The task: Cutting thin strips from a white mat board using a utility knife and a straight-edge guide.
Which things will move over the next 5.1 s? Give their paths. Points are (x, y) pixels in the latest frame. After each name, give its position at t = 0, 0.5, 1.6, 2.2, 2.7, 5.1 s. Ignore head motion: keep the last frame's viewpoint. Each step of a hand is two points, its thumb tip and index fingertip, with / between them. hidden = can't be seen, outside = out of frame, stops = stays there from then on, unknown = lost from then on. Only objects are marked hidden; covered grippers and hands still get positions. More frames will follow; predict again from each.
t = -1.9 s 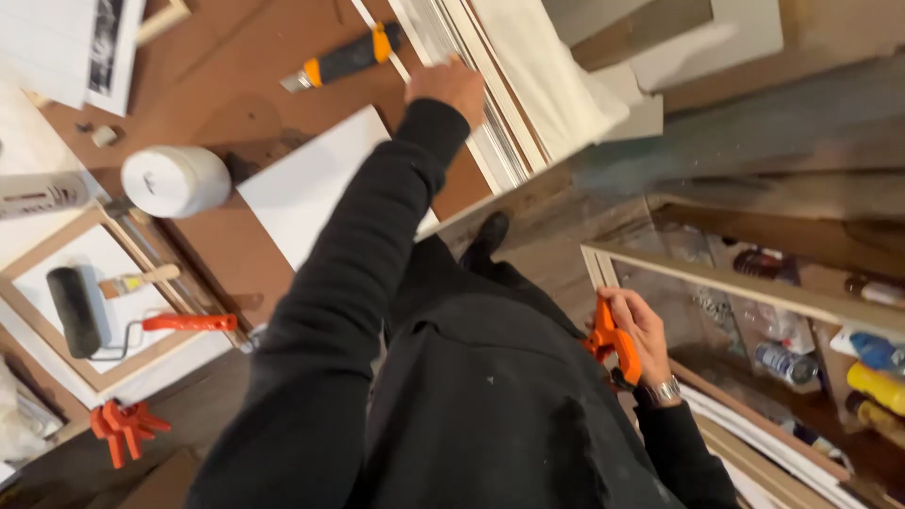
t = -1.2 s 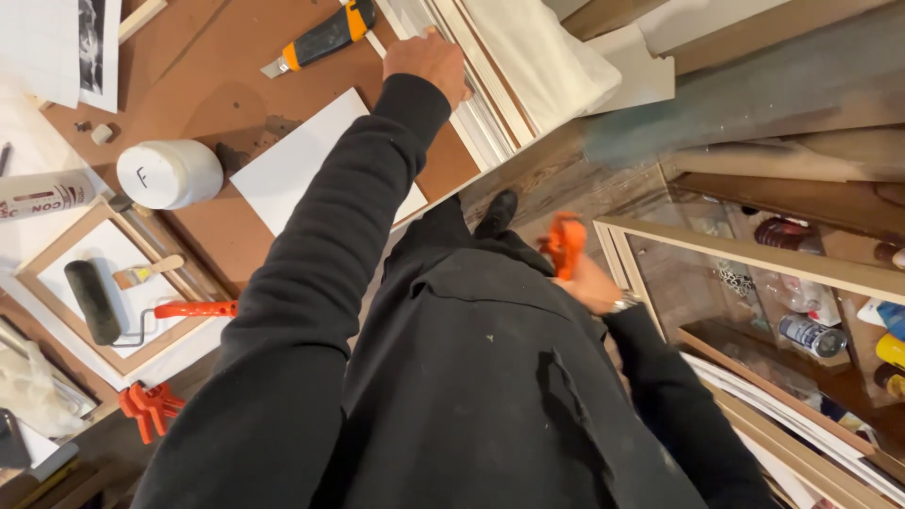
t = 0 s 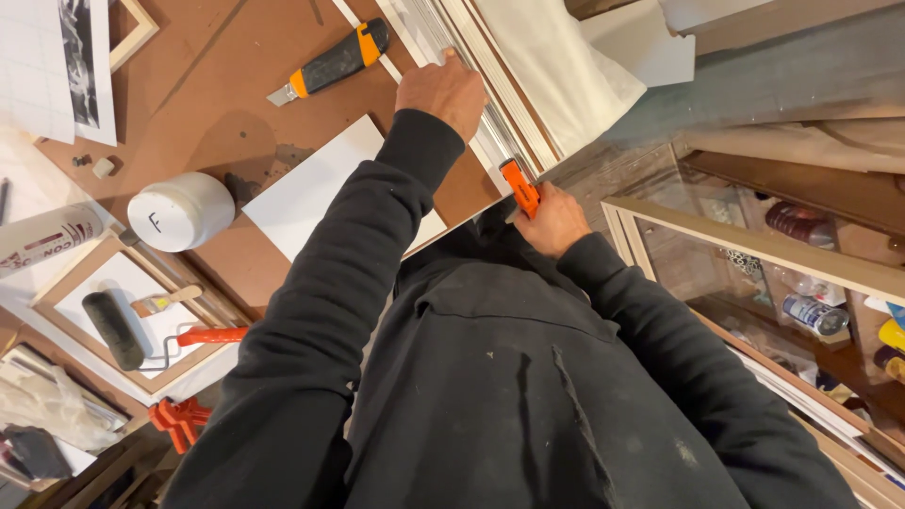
orange spring clamp: (520, 188) (518, 188) (536, 216) stops
black and orange utility knife: (334, 64) (334, 64) (504, 163) (666, 207) (574, 95) (481, 60)
left hand: (482, 97)/(459, 89) (482, 99)/(457, 89) (485, 152)/(483, 136) (440, 55)/outside (468, 68)/outside (465, 68)/(406, 6)
right hand: (522, 212)/(539, 201) (523, 216)/(542, 202) (534, 214)/(565, 148) (655, 228)/(650, 229) (573, 127)/(587, 77) (488, 85)/(482, 42)

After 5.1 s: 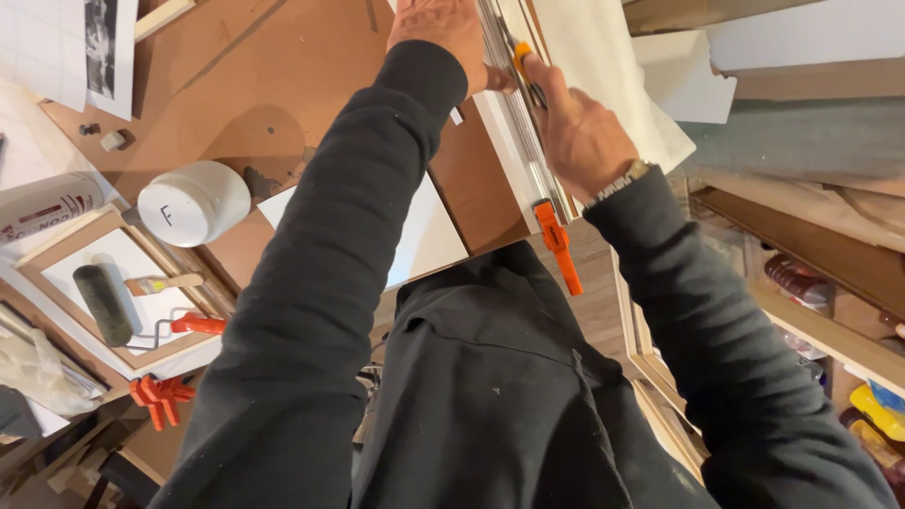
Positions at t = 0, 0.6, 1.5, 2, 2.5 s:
black and orange utility knife: (532, 78) (573, 183) (608, 309) (682, 224) outside
left hand: (512, 82)/(461, 6) (509, 75)/(465, 33) (508, 75)/(472, 56) (505, 81)/(470, 44) unknown
right hand: (538, 107)/(540, 62) (578, 217)/(579, 172) (629, 333)/(618, 300) (672, 252)/(696, 214) (517, 24)/outside

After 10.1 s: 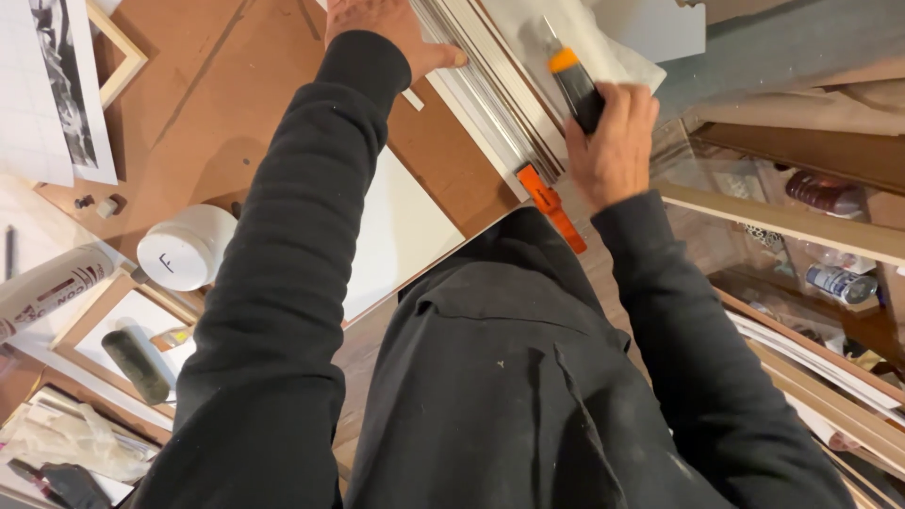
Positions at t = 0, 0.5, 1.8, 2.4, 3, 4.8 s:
black and orange utility knife: (577, 88) (610, 84) stops
right hand: (576, 124)/(602, 87) (586, 231)/(613, 203) (549, 229)/(561, 210) (547, 229)/(558, 207) (547, 230)/(559, 208) (552, 233)/(568, 219)

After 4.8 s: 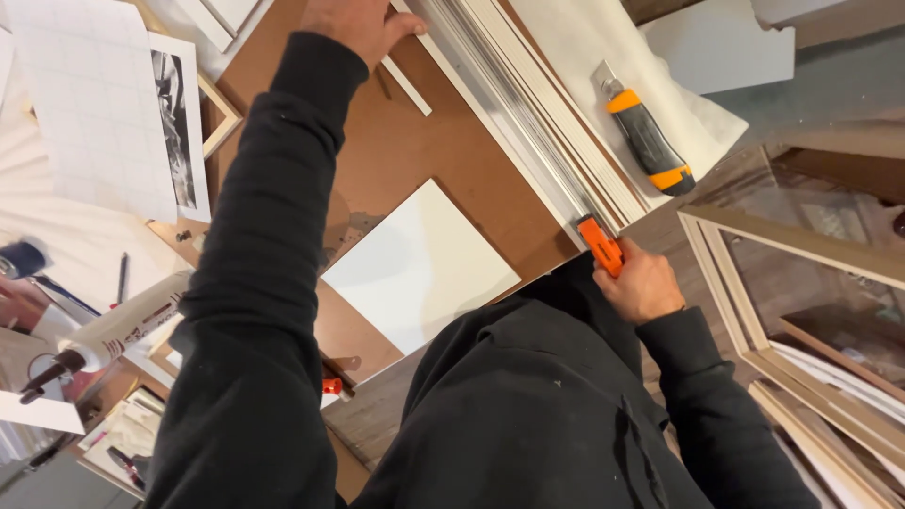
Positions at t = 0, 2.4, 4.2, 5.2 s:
long metal straight-edge guide: (502, 102) hidden hidden (479, 90)

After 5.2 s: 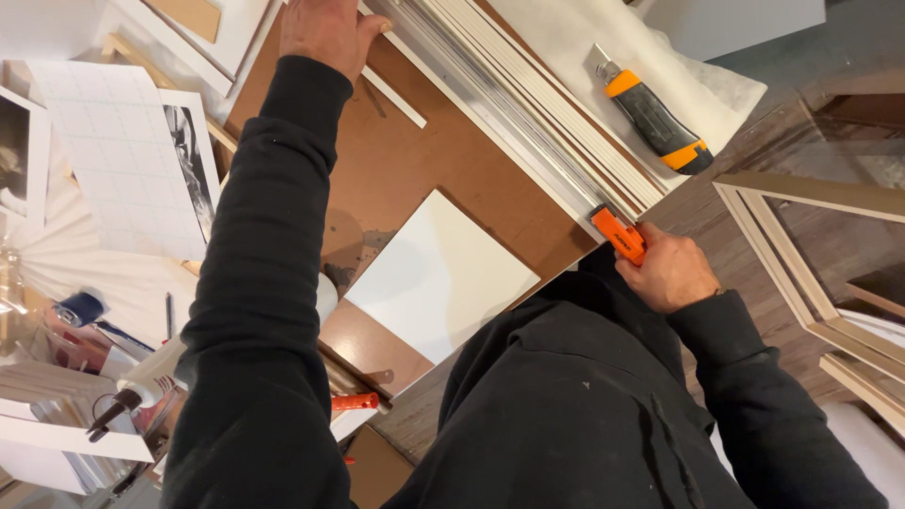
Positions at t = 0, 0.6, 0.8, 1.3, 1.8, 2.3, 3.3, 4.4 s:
black and orange utility knife: (652, 116) (652, 116) (652, 116) (652, 116) (602, 118) (632, 105) (402, 30) (423, 39)
left hand: (381, 21)/outside (373, 26)/(376, 1) (374, 27)/(375, 4) (391, 38)/(393, 1) (502, 120)/(450, 78) (540, 156)/(458, 87) (543, 171)/(455, 81) (546, 168)/(457, 78)
right hand: (620, 260)/(639, 244) (620, 259)/(638, 239) (621, 259)/(639, 239) (618, 257)/(647, 231) (626, 148)/(647, 110) (619, 126)/(633, 94) (427, 42)/(422, 9) (451, 61)/(456, 38)

